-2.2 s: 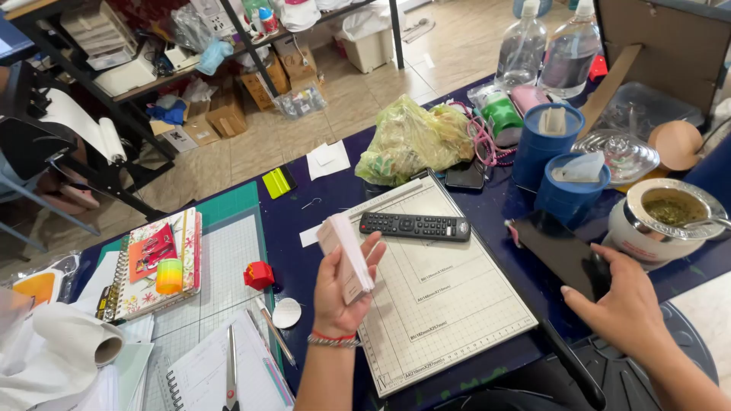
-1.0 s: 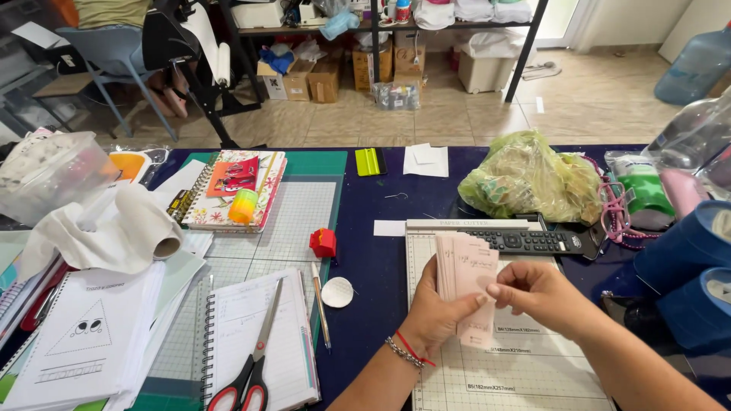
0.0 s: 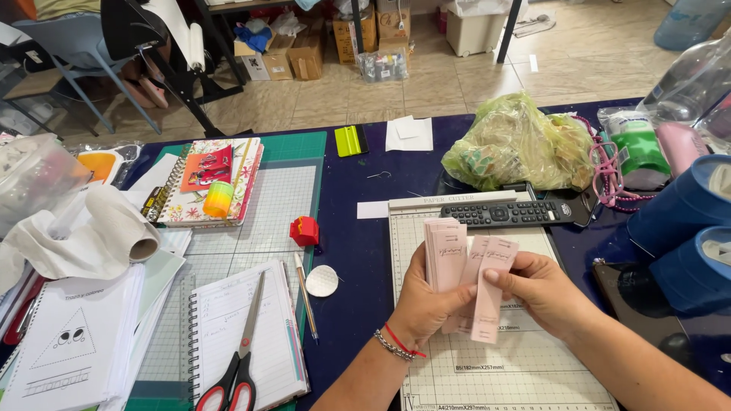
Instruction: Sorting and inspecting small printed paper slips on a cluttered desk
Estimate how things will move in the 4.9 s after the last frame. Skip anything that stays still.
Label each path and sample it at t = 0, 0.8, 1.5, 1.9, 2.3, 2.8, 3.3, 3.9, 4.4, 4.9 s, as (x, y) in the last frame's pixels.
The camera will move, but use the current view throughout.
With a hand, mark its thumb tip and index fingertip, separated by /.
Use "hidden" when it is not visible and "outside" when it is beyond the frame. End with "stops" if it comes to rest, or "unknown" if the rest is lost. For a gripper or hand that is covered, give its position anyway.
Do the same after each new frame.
left hand: (477, 288)/(449, 241) (473, 285)/(450, 247) (470, 285)/(449, 248) (459, 277)/(449, 249) (468, 281)/(451, 250) (480, 293)/(458, 256) (459, 277)/(448, 250) (460, 278)/(451, 254) (473, 286)/(449, 254) (458, 278)/(447, 250)
right hand: (490, 275)/(480, 266) (493, 275)/(480, 265) (481, 271)/(476, 268) (494, 251)/(489, 258) (487, 262)/(484, 265) (480, 271)/(476, 273) (488, 253)/(486, 261) (488, 258)/(483, 266) (476, 271)/(474, 275) (483, 258)/(479, 262)

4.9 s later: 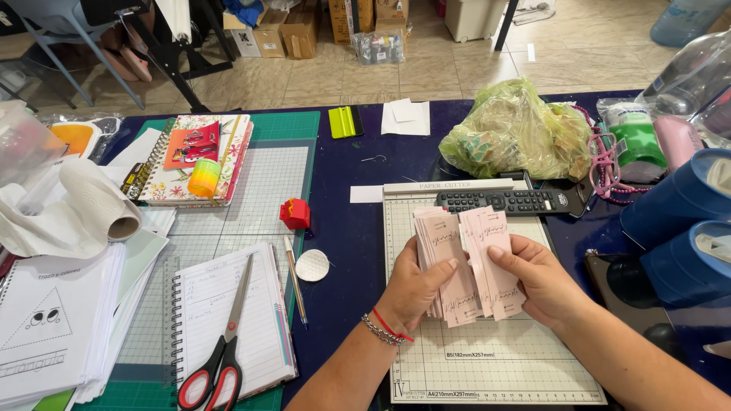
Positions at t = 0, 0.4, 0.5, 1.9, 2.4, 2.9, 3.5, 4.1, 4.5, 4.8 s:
right hand: (482, 244)/(478, 249) (473, 264)/(471, 262) (473, 258)/(471, 257) (482, 246)/(481, 250) (478, 247)/(480, 249) (479, 252)/(480, 250) (473, 259)/(484, 248) (481, 262)/(484, 249) (469, 269)/(471, 253) (479, 252)/(484, 240)

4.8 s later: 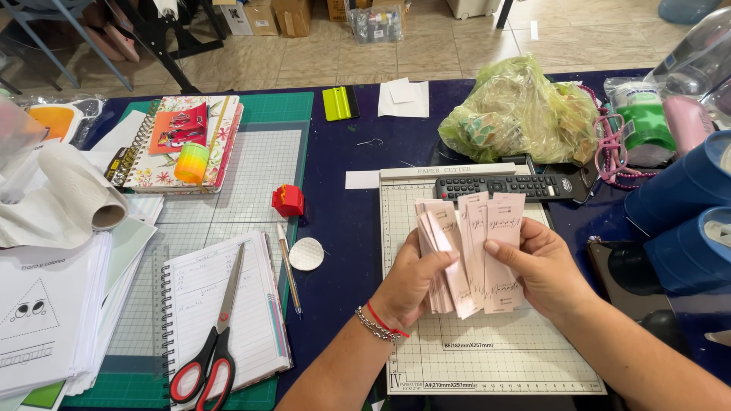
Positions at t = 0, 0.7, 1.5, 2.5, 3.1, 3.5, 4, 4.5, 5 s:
left hand: (465, 250)/(454, 225) (464, 257)/(443, 226) (467, 251)/(445, 223) (467, 256)/(448, 225) (453, 240)/(438, 216) (456, 260)/(442, 226) (455, 254)/(439, 223) (453, 252)/(441, 220) (458, 241)/(435, 214)
right hand: (482, 241)/(487, 229) (475, 253)/(478, 241) (472, 256)/(476, 243) (472, 260)/(475, 245) (481, 242)/(487, 233) (481, 239)/(487, 231) (475, 253)/(480, 238) (480, 242)/(485, 229) (467, 261)/(470, 245)

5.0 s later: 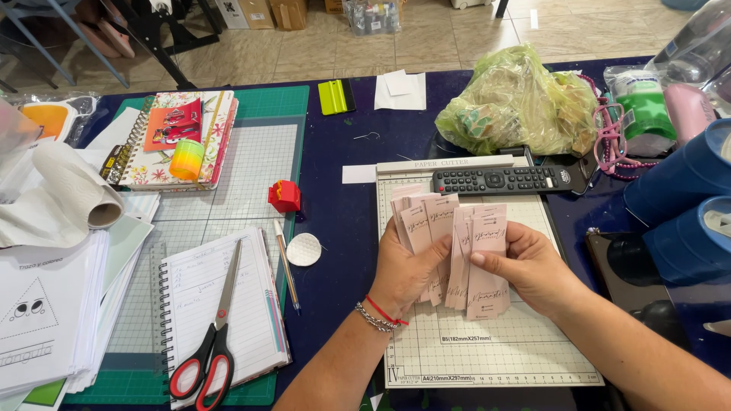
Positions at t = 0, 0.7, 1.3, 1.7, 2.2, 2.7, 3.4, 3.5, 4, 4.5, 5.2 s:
stack of pink printed paper slips: (453, 252) (451, 251) (455, 241) (453, 252) (458, 241) (453, 248) (454, 244) (453, 244) (454, 234) (461, 239) (461, 239)
left hand: (454, 235)/(431, 208) (453, 239)/(429, 212) (445, 237)/(434, 212) (453, 242)/(434, 214) (445, 237)/(432, 213) (455, 244)/(432, 213) (444, 221)/(432, 200) (441, 220)/(431, 201) (431, 219)/(413, 200) (447, 239)/(434, 216) (443, 242)/(432, 217)
right hand: (464, 255)/(466, 238) (463, 249)/(470, 236) (476, 235)/(482, 224) (464, 250)/(472, 236) (475, 235)/(482, 224) (462, 250)/(471, 237) (467, 240)/(476, 226) (468, 241)/(476, 227) (477, 225)/(487, 215) stops

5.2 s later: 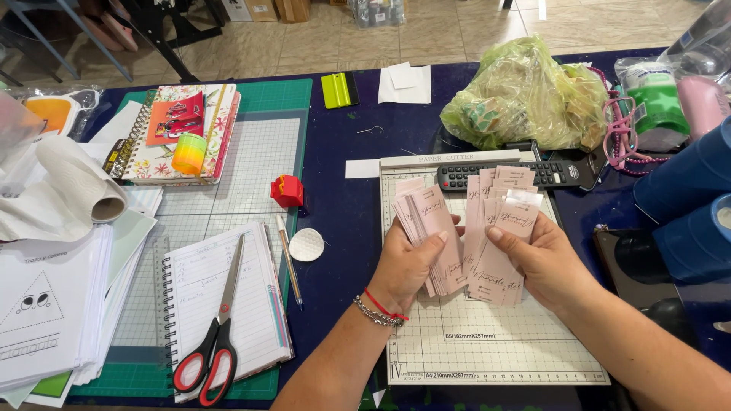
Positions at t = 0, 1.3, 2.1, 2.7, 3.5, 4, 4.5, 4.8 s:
stack of pink printed paper slips: (466, 236) (458, 245) (465, 241) (465, 237) (456, 242) (454, 249) (459, 240) (457, 247)
left hand: (448, 239)/(436, 214) (457, 241)/(437, 210) (458, 236)/(454, 215) (452, 226)/(436, 204) (439, 225)/(431, 204) (449, 232)/(439, 206) (436, 226)/(432, 203) (442, 232)/(433, 209)
right hand: (484, 226)/(493, 214) (472, 244)/(480, 230) (483, 245)/(475, 228) (481, 229)/(488, 218) (485, 239)/(478, 218) (478, 249)/(474, 227) (485, 238)/(478, 216) (480, 250)/(475, 227)

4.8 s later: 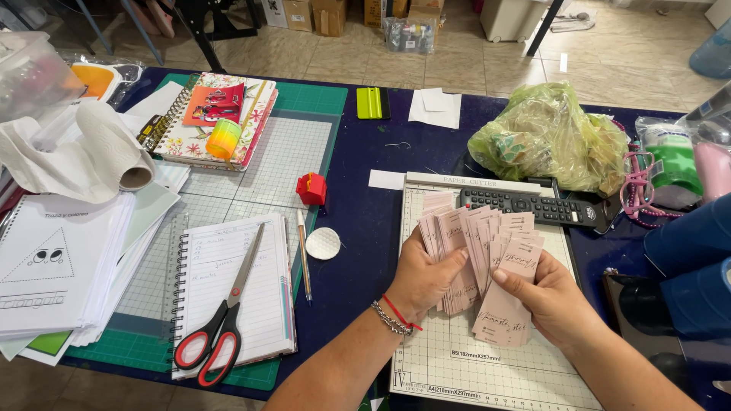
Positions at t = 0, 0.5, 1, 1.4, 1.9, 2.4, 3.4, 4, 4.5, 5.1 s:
right hand: (499, 275)/(496, 253) (500, 270)/(498, 247) (503, 273)/(500, 252) (506, 268)/(501, 246) (502, 271)/(498, 249) (506, 265)/(502, 238) (504, 271)/(496, 249) (503, 268)/(494, 243) (498, 275)/(493, 256) (485, 270)/(494, 259)

